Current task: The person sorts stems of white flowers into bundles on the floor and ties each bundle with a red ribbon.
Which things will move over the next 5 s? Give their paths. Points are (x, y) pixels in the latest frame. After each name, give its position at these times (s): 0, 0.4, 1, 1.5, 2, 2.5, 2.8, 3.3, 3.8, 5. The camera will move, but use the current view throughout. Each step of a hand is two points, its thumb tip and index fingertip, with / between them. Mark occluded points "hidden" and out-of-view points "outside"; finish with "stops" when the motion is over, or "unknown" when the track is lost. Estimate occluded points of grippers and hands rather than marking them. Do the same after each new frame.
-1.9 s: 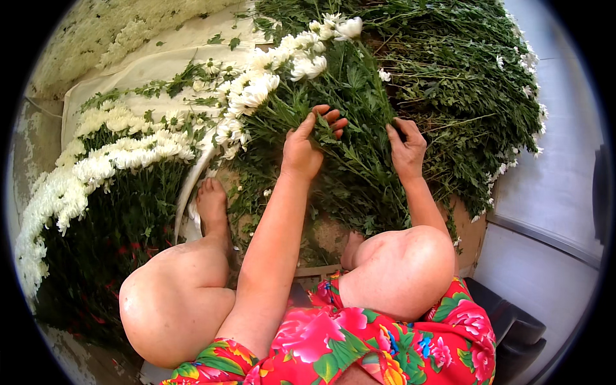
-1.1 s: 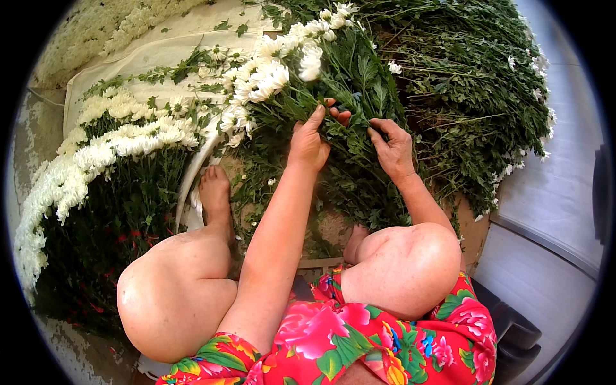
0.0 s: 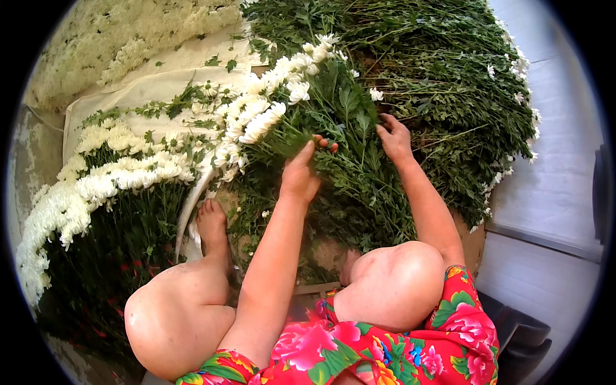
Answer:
bunch of white flowers: (313, 154) (311, 151) (313, 154) (315, 154) (312, 153) (308, 154) (309, 151) (309, 154) (309, 155) (303, 140)
white flower stem: hidden hidden hidden hidden hidden (383, 111) (388, 113) (431, 86) (427, 79) (390, 92)
left hand: (307, 140)/(316, 136) (307, 136)/(316, 132) (283, 146)/(319, 126) (315, 140)/(317, 133) (307, 140)/(312, 132) (306, 140)/(313, 132) (304, 139)/(311, 131) (301, 139)/(309, 133) (299, 139)/(305, 134) (294, 123)/(303, 123)
right hand: (380, 122)/(383, 114) (375, 134)/(382, 123) (379, 189)/(378, 177) (380, 142)/(384, 132) (369, 137)/(367, 125) (382, 132)/(381, 126) (403, 105)/(399, 98) (447, 52)/(440, 47) (426, 67)/(418, 68) (348, 128)/(347, 113)

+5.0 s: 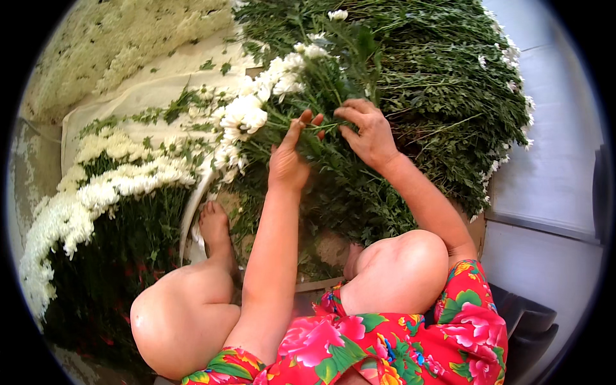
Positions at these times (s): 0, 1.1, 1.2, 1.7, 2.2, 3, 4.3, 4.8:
white flower stem: hidden hidden hidden (359, 102) (353, 102) (356, 102) (348, 106) (370, 79)
left hand: (295, 122)/(303, 121) (295, 132)/(299, 127) (295, 132)/(299, 127) (291, 132)/(297, 129) (293, 132)/(298, 130) (291, 132)/(296, 130) (300, 131)/(303, 128) (305, 130)/(309, 129)
right hand: (347, 125)/(345, 110) (346, 117)/(350, 108) (348, 115)/(354, 109) (355, 107)/(356, 106) (354, 108)/(357, 105) (358, 103)/(362, 104) (342, 113)/(346, 108) (369, 69)/(374, 70)

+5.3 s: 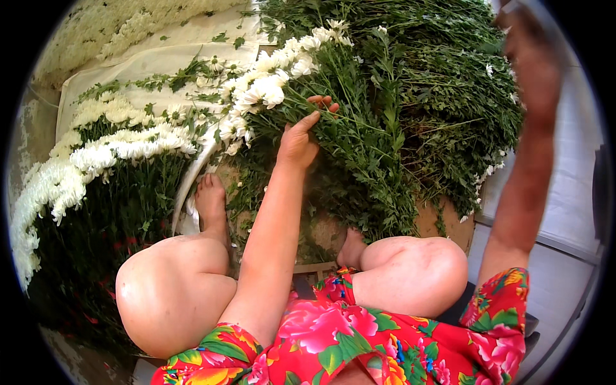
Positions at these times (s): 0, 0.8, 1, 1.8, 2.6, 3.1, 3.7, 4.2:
bunch of white flowers: (318, 120) (313, 117) (312, 119) (323, 115) (327, 111) (326, 113) (331, 117) (325, 120)
left hand: (312, 112)/(315, 99) (317, 112)/(320, 93) (316, 112)/(319, 93) (328, 114)/(334, 98) (333, 107)/(341, 95) (328, 110)/(337, 93) (333, 121)/(338, 95) (326, 110)/(332, 99)
right hand: (468, 34)/(463, 19) (376, 117)/(374, 105) (375, 126)/(374, 118) (359, 130)/(356, 123) (355, 132)/(354, 124) (382, 127)/(378, 114) (364, 135)/(363, 127) (353, 139)/(353, 132)

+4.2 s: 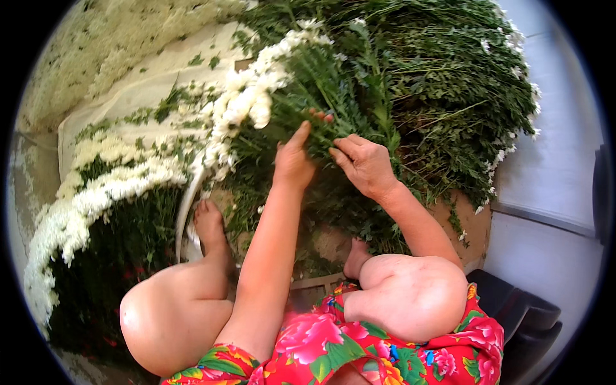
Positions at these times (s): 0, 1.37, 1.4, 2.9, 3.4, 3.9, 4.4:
bunch of white flowers: (308, 133) (301, 134) (298, 135) (290, 155) (285, 160) (278, 155) (276, 158)
white flower stem: (378, 91) (361, 129) (359, 135) hidden hidden hidden hidden
left hand: (307, 122)/(313, 108) (305, 120)/(311, 114) (303, 120)/(308, 114) (280, 137)/(289, 132) (269, 147)/(273, 139) (269, 137)/(285, 132) (263, 141)/(271, 143)
right hand: (340, 149)/(340, 141) (409, 163)/(399, 145) (404, 169)/(394, 153) (342, 121)/(343, 116) (330, 147)/(329, 142) (318, 167)/(308, 155) (317, 135)/(322, 128)

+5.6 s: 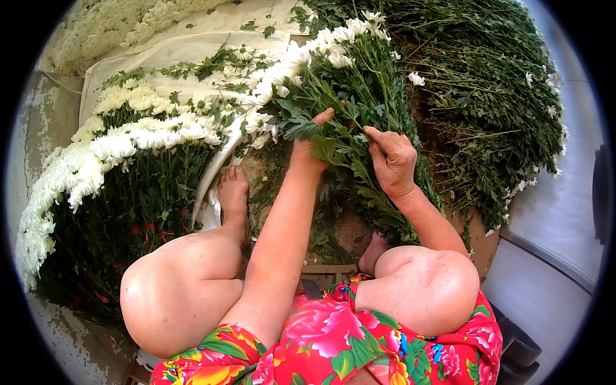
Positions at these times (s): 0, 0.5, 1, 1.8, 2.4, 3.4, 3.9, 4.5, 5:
bunch of white flowers: (330, 130) (335, 132) (368, 98) hidden hidden (405, 316) (421, 263) (427, 225) (424, 224)
left hand: (329, 109)/(342, 104) (330, 105)/(339, 113) outside unknown
right hand: (375, 141)/(370, 129) (364, 182)/(378, 134) (399, 207)/(407, 181) (440, 230)/(450, 217) (462, 373)/outside (481, 315)/(491, 302) (455, 278)/(458, 272) (426, 302)/(428, 302) (424, 302)/(425, 301)

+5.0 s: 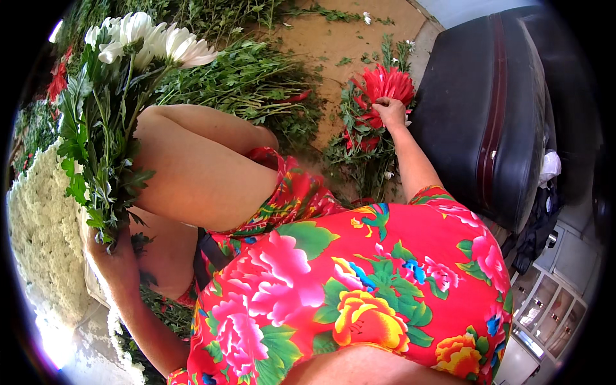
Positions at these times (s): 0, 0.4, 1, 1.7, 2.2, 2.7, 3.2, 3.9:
bunch of white flowers: (108, 154) (115, 140) (115, 136) (122, 128) (117, 135) (94, 162) (134, 140) (78, 209)
bundle of red ribbons: (382, 94) (378, 91) (363, 63) (320, 54) (322, 68) (308, 129) (319, 114) (337, 109)
single red ribbon: hidden hidden (413, 49) hidden hidden (268, 62) (207, 160) (145, 148)
left hand: (120, 223)/(114, 213) (123, 210)/(118, 199) (124, 214)/(117, 197) (130, 206)/(123, 189) (130, 202)/(128, 196) (135, 226)/(123, 212) (154, 197)/(154, 179) (98, 210)/(98, 209)
right hand: (375, 101)/(378, 99) (385, 92)/(387, 97) (395, 56)/(393, 54) (376, 63)/(372, 57) (363, 58)/(360, 56) (264, 58)/(265, 60) (246, 150)/(236, 135) (227, 106)/(205, 65)

